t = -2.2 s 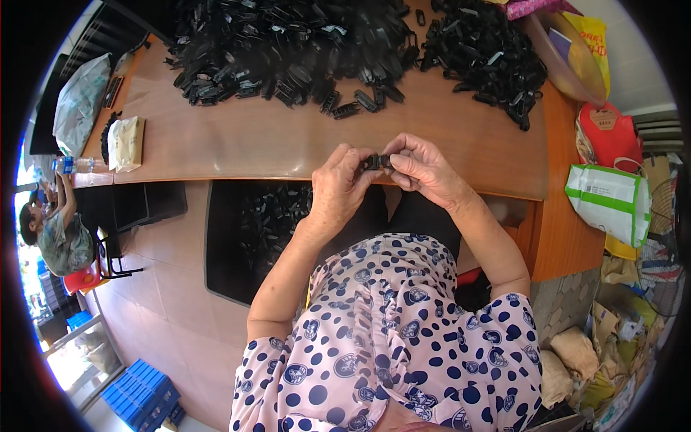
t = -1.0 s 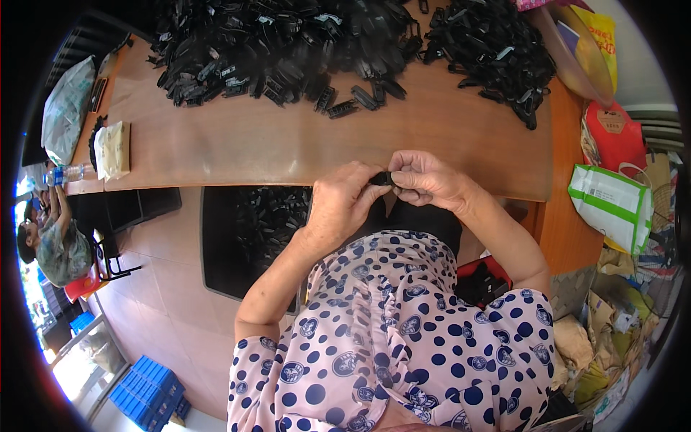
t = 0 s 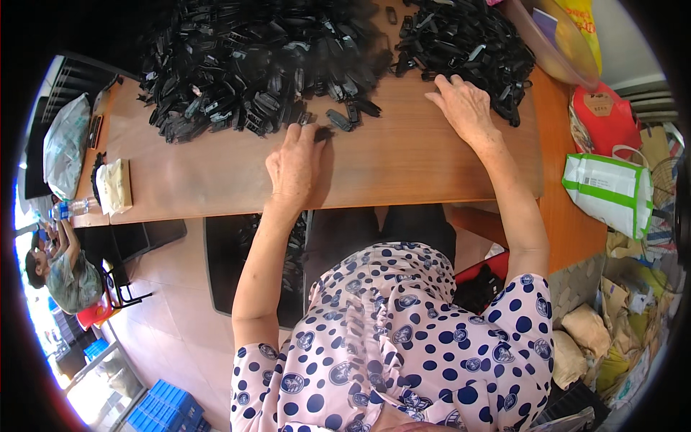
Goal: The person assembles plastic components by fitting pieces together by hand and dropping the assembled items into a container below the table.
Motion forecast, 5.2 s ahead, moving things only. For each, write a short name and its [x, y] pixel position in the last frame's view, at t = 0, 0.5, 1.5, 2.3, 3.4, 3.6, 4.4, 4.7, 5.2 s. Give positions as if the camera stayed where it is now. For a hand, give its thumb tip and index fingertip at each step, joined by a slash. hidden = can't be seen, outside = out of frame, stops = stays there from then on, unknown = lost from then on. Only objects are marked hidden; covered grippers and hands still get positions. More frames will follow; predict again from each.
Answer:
black plastic clip body: [322, 134] [326, 148] [352, 187] [365, 183] [355, 204] hidden hidden hidden hidden
black plastic loop piece: hidden [411, 120] [364, 185] [380, 192] [366, 206] [341, 225] [320, 239] [341, 249] [348, 259]
left hand: [318, 142]/[313, 129] [337, 158]/[333, 138] [352, 195]/[352, 177] [372, 194]/[373, 179] [351, 203]/[366, 190] [279, 222]/[298, 216] [312, 252]/[314, 242] [335, 265]/[326, 245] [351, 277]/[353, 253]
right hand: [439, 94]/[444, 86] [421, 115]/[412, 109] [368, 184]/[369, 181] [387, 180]/[354, 188] [361, 211]/[353, 210] [337, 237]/[344, 223] [320, 250]/[320, 237] [341, 258]/[337, 249] [352, 274]/[345, 267]

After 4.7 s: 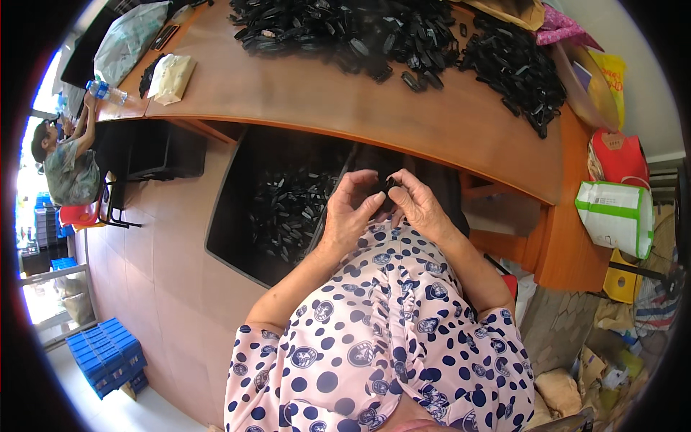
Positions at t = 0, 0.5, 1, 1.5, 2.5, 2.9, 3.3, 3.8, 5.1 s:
black plastic loop piece: [389, 184] [393, 196] [389, 202] hidden hidden hidden hidden hidden hidden
black plastic clip body: hidden hidden hidden hidden [417, 110] [423, 122] [427, 128] [444, 122] hidden
black plastic loop piece: hidden hidden hidden hidden [447, 119] [436, 131] [430, 143] [446, 142] hidden
left hand: [381, 195]/[375, 177] [396, 206]/[398, 193] [389, 205]/[391, 200] [340, 127]/[332, 105] [409, 127]/[410, 114] [413, 139]/[416, 127] [418, 149]/[422, 132] [441, 147]/[439, 133] [415, 113]/[413, 105]
right hand: [389, 190]/[383, 185] [391, 214]/[384, 208] [387, 221]/[386, 216] [467, 152]/[468, 143] [453, 121]/[451, 117] [439, 135]/[437, 130] [437, 141]/[439, 143] [450, 132]/[436, 139] [474, 105]/[467, 102]

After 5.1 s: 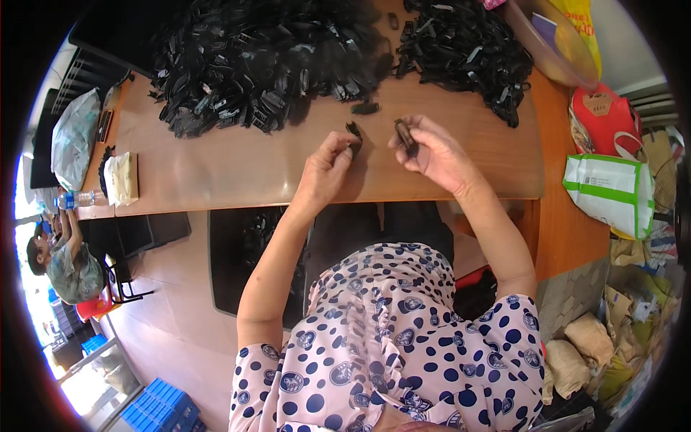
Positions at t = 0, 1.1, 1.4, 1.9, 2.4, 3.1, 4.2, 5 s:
black plastic clip body: [354, 134] [375, 172] [376, 178] [384, 161] [378, 162] hidden hidden hidden
black plastic loop piece: [405, 136] [387, 171] [385, 178] [392, 173] [386, 175] hidden hidden hidden
black plastic clip body: [341, 119] [341, 119] [341, 119] [341, 119] [341, 119] [341, 119] [318, 166] [341, 185]
black plastic loop piece: hidden hidden hidden hidden hidden hidden [401, 98] [351, 182]
left hand: [352, 153]/[349, 143] [368, 181]/[373, 165] [371, 186]/[377, 168] [384, 171]/[384, 156] [383, 167]/[393, 160] [265, 214]/[261, 203] [326, 175]/[323, 154] [342, 191]/[336, 174]
right hand: [415, 129]/[407, 125] [391, 170]/[389, 167] [389, 177]/[389, 175] [394, 157]/[372, 161] [394, 171]/[381, 192] [426, 132]/[432, 114] [415, 97]/[400, 94] [358, 176]/[353, 174]

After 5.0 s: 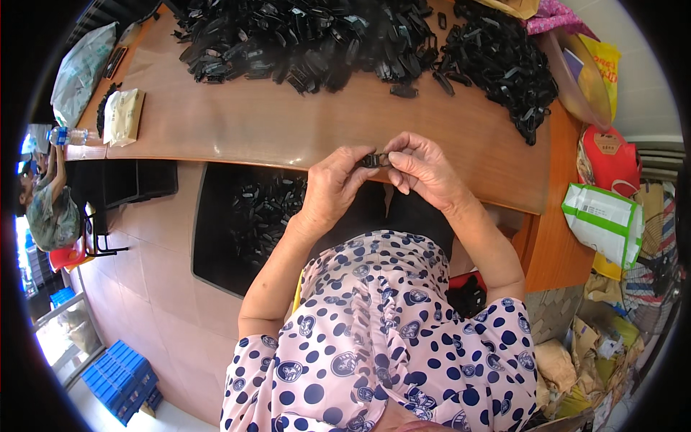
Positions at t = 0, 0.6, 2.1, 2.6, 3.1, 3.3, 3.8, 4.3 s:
black plastic clip body: [369, 161] [374, 174] [397, 158] hidden hidden hidden hidden hidden
black plastic loop piece: [384, 159] [385, 174] [400, 166] hidden hidden hidden hidden hidden
black plastic clip body: [404, 91] [404, 91] [404, 91] [410, 100] [393, 130] [393, 134] [399, 148] [411, 145]
black plastic loop piece: [443, 82] [443, 82] [443, 82] [436, 92] [416, 126] [408, 132] [411, 148] [419, 152]
black plastic clip body: hidden hidden hidden hidden [367, 140] [368, 147] [377, 151] [386, 156]
left hand: [371, 167]/[369, 148] [372, 182]/[371, 164] [398, 144]/[404, 143] [404, 106]/[399, 97] [397, 143]/[395, 120] [393, 145]/[392, 127] [395, 157]/[397, 140] [411, 160]/[410, 145]
right hand: [393, 153]/[388, 151] [390, 170]/[393, 169] [403, 163]/[387, 160] [438, 98]/[444, 92] [422, 122]/[424, 116] [418, 129]/[419, 123] [419, 143]/[422, 140] [425, 141]/[416, 150]

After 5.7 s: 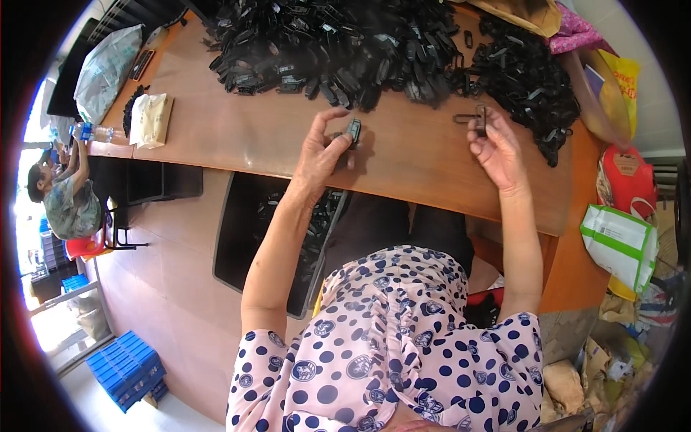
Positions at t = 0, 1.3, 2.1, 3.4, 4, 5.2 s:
black plastic clip body: [353, 133] [415, 191] [393, 194] hidden hidden hidden
black plastic loop piece: [480, 120] [426, 191] [400, 204] hidden hidden hidden
black plastic loop piece: [465, 118] [465, 118] [465, 118] [423, 149] [412, 184] [395, 158]
black plastic clip body: hidden hidden hidden [359, 138] [399, 182] [395, 147]
left hand: [348, 134]/[351, 124] [412, 197]/[412, 184] [394, 206]/[397, 195] [357, 140]/[367, 133] [395, 190]/[399, 172] [390, 133]/[396, 135]
right hand: [487, 124]/[481, 112] [428, 190]/[432, 189] [399, 203]/[381, 212] [431, 150]/[423, 144] [420, 181]/[418, 178] [435, 154]/[431, 134]

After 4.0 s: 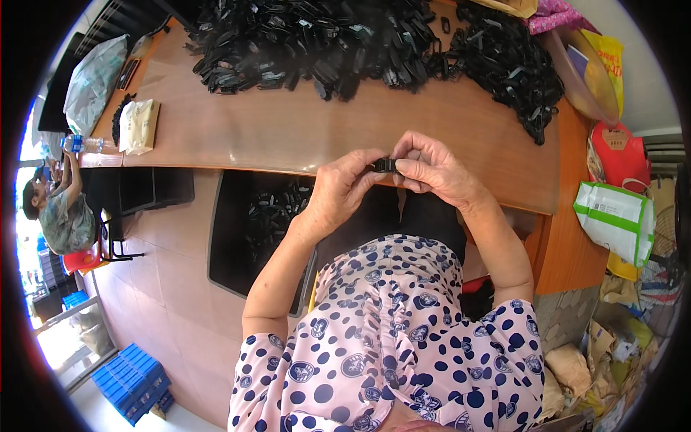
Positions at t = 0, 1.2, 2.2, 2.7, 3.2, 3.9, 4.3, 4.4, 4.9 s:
black plastic loop piece: [394, 165] [376, 142] hidden hidden hidden hidden hidden hidden hidden
black plastic clip body: [381, 165] [376, 132] hidden hidden hidden hidden hidden hidden hidden
black plastic clip body: hidden hidden [345, 102] [384, 136] [394, 156] [394, 171] [397, 174] [398, 170] [377, 176]
black plastic loop piece: hidden hidden [453, 81] [407, 142] [408, 158] [403, 171] [409, 178] [409, 175] [385, 185]
left hand: [378, 174]/[381, 155] [370, 118]/[377, 120] [334, 109]/[338, 94] [384, 148]/[381, 127] [392, 165]/[392, 149] [389, 175]/[391, 162] [395, 187]/[396, 172] [399, 182]/[396, 165] [381, 183]/[389, 177]
right hand: [401, 162]/[400, 159] [417, 137]/[412, 118] [453, 93]/[452, 87] [419, 130]/[403, 126] [413, 157]/[409, 156] [408, 165]/[410, 166] [411, 172]/[410, 178] [415, 162]/[397, 171] [385, 185]/[362, 179]

